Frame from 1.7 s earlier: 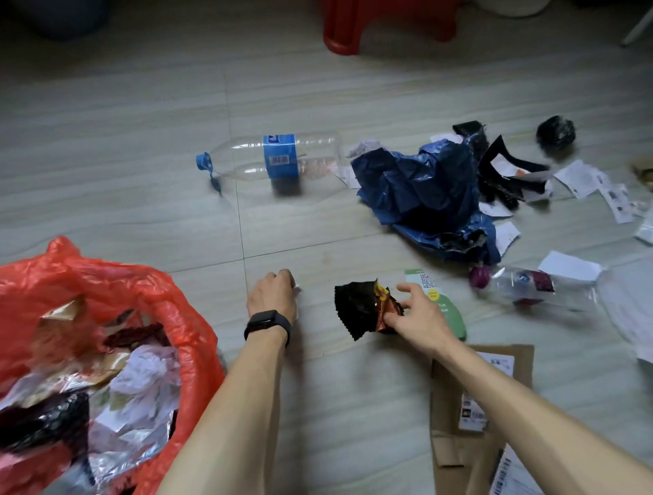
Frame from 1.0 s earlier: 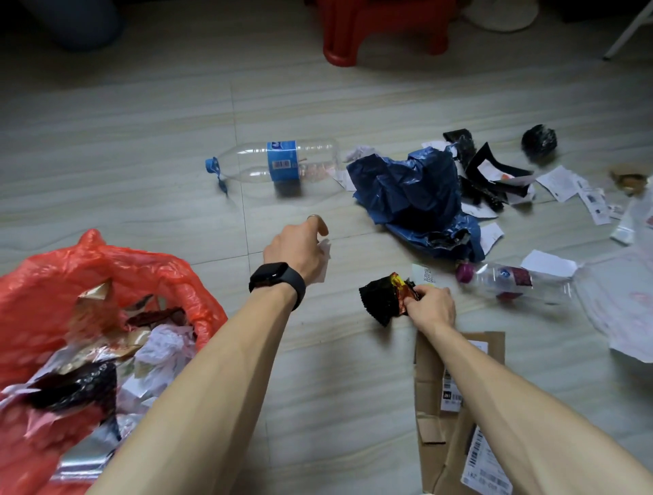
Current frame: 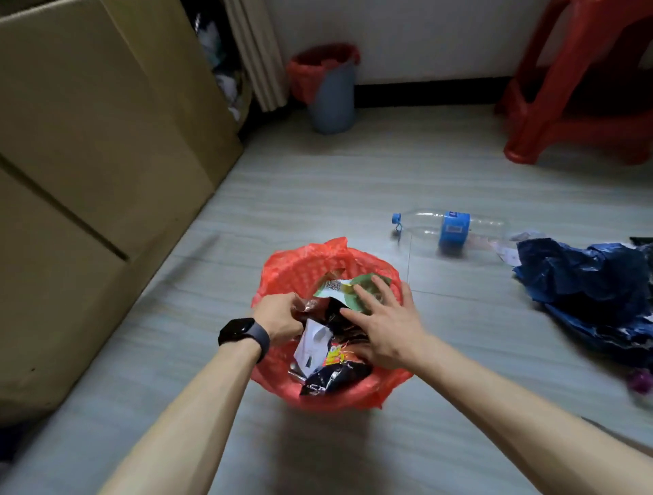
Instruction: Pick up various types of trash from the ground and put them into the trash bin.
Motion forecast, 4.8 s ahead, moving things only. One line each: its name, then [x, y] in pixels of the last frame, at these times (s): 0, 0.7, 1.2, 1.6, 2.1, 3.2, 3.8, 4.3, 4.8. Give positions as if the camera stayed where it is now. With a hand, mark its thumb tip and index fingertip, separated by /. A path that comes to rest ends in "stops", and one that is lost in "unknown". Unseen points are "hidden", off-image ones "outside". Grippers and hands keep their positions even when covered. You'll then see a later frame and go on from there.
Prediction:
black snack wrapper: [337, 371] [365, 338] [479, 457] [462, 449] [437, 434] [439, 402] stops
green and white packaging card: [357, 291] hidden hidden [436, 337] hidden hidden hidden hidden hidden
small white paper scrap: [312, 345] [405, 402] stops
trash basket with red liner: [329, 325] [355, 325] [388, 354] [402, 371] [374, 363] stops
left hand: [297, 322]/[302, 309] [340, 262]/[355, 237] [347, 299]/[348, 279] [345, 323]/[344, 307] [407, 357]/[426, 304] [563, 313]/[546, 306] outside/[611, 440] [613, 428]/[611, 414] [620, 368]/[607, 364]
right hand: [348, 345]/[340, 306] [374, 306]/[389, 319] [387, 353]/[396, 325] [464, 388]/[447, 377] [422, 377]/[419, 354] outside/[650, 431] outside outside outside

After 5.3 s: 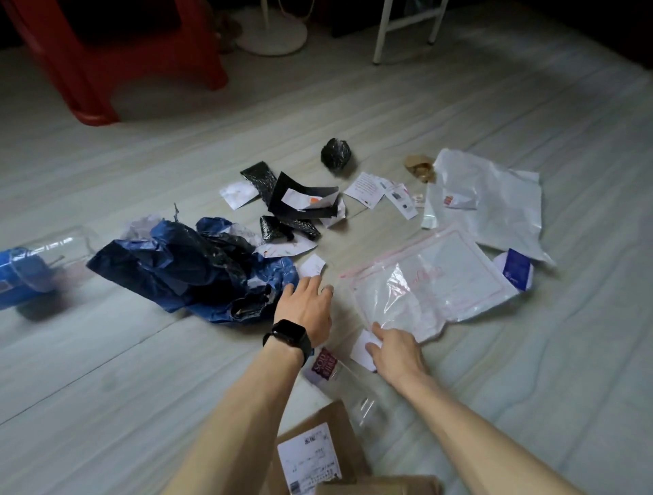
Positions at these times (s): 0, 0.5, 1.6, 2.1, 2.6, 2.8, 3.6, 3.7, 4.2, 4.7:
translucent zip bag with pink lettering: [431, 284] [421, 277] [407, 297] [392, 298] [88, 346] hidden hidden hidden hidden hidden
white rectangular paper: [365, 349] [368, 347] [365, 365] [363, 361] outside hidden hidden hidden hidden hidden
pointed white paper scrap: [311, 266] [302, 284] [275, 305] [286, 308] outside outside hidden hidden hidden hidden
left hand: [324, 308]/[326, 284] [290, 298]/[298, 279] [284, 341]/[270, 309] [277, 307]/[270, 324] outside unknown
right hand: [369, 342]/[375, 327] [368, 336]/[377, 311] [362, 353]/[384, 308] [366, 338]/[365, 330] [36, 387]/[78, 387] outside outside outside unknown

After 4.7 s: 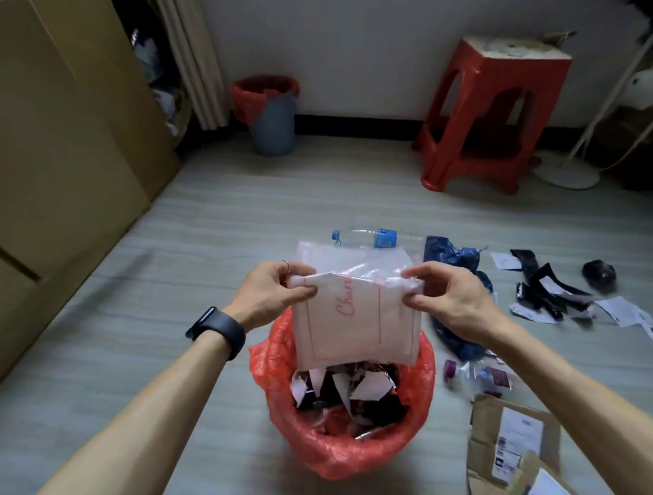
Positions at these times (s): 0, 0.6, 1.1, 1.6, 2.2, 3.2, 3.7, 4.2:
translucent zip bag with pink lettering: [357, 306] [378, 293] [374, 294] [371, 333] [346, 380] [357, 376] [348, 368] [348, 368]
pointed white paper scrap: [317, 378] [315, 356] [318, 366] [319, 372] hidden hidden hidden hidden
left hand: [316, 290]/[314, 274] [322, 260]/[316, 257] [323, 298]/[322, 266] [305, 303]/[328, 316] [322, 380]/[318, 363] [346, 356]/[340, 344] [603, 487]/[595, 467] outside
right hand: [400, 295]/[400, 277] [413, 289]/[408, 276] [422, 292]/[414, 286] [428, 299]/[414, 323] [366, 370]/[365, 367] [410, 361]/[406, 351] outside outside

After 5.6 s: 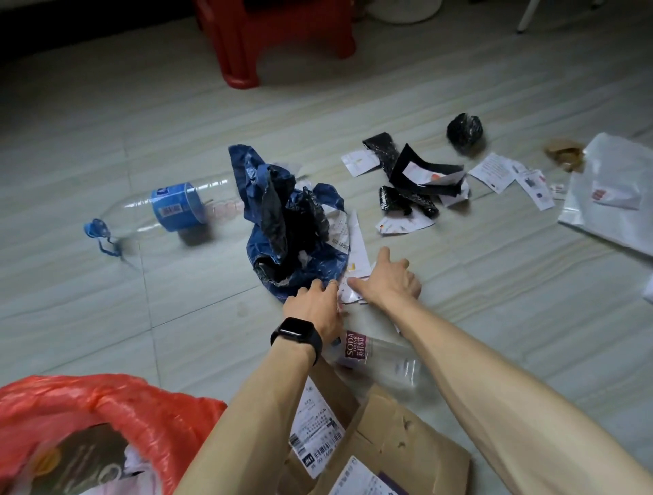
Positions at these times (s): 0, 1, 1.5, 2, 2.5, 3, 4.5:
rolled white paper: hidden [387, 311] [207, 340] [103, 488] stops
torn printed paper scrap: [353, 289] [341, 261] [59, 336] outside outside hidden hidden
long white paper strip: [357, 245] [357, 245] [357, 245] [357, 245] [357, 245] [353, 247] [332, 276]
curved white printed label: [404, 223] [404, 223] [404, 223] [404, 223] [404, 223] [404, 223] [402, 276]
left hand: [338, 308]/[332, 285] [346, 267]/[331, 275] [24, 366]/[73, 323] outside/[30, 494] [112, 357]/[115, 352] [344, 308]/[350, 287] [315, 287]/[317, 284]
right hand: [348, 276]/[383, 260] [341, 253]/[342, 259] [136, 282]/[125, 279] outside/[18, 486] [254, 316]/[249, 312] [367, 324]/[361, 314] [387, 292]/[393, 291]

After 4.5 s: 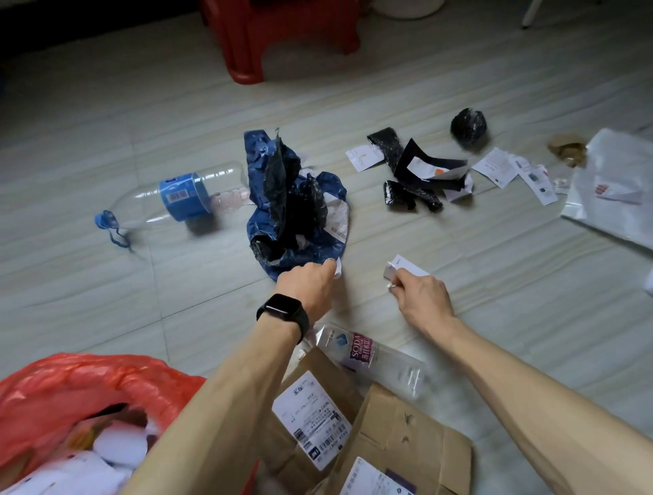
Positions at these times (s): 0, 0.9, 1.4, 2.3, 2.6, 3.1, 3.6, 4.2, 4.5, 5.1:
long white paper strip: [338, 268] [78, 488] outside outside outside stops
curved white printed label: [406, 269] [119, 482] outside [164, 461] stops
crumpled blue plastic mailer: [293, 209] [293, 209] [293, 209] [293, 209] [297, 231] [276, 281] [250, 277] [258, 276] [241, 278] [198, 218]
left hand: [322, 279]/[324, 275] outside/[23, 459] outside/[78, 459] [200, 310]/[204, 308] [196, 304]/[203, 298] [235, 257]/[224, 250] [171, 230]/[143, 188] [186, 235]/[160, 244] [208, 232]/[208, 218] [115, 232]/[128, 221]
right hand: [392, 285]/[398, 284] [71, 481]/[39, 446] outside/[140, 489] [281, 314]/[282, 270] [307, 295]/[295, 290] [329, 201]/[315, 197] [307, 263]/[302, 210] [299, 223]/[314, 214] [224, 224]/[203, 213] [250, 223]/[282, 218]

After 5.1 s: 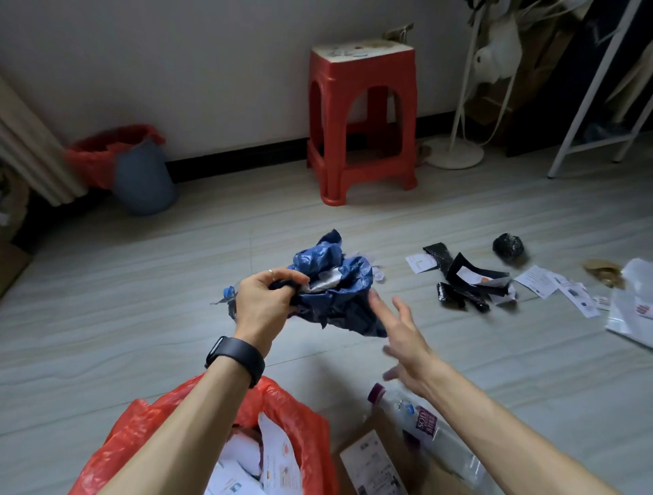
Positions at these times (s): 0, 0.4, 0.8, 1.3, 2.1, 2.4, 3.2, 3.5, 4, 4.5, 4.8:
crumpled blue plastic mailer: [326, 289] [350, 288] [349, 283] [305, 303] [176, 461] [220, 465] [206, 477] [222, 474] [215, 414] [216, 435] [216, 435]
left hand: [291, 290]/[309, 283] [332, 302]/[333, 285] [314, 292]/[313, 275] [269, 313]/[303, 298] [160, 470]/[170, 447] outside/[247, 437] outside/[241, 444] [257, 489]/[252, 418] outside/[264, 411] [248, 423]/[255, 397] [275, 344]/[278, 320]
right hand: [368, 292]/[375, 295] [361, 302]/[350, 277] [341, 332]/[313, 315] [335, 309]/[311, 278] [251, 398]/[249, 358] [265, 403]/[261, 382] [269, 397]/[264, 382] [263, 402]/[262, 384] [276, 372]/[276, 358] [264, 350]/[269, 353] [372, 346]/[371, 340]

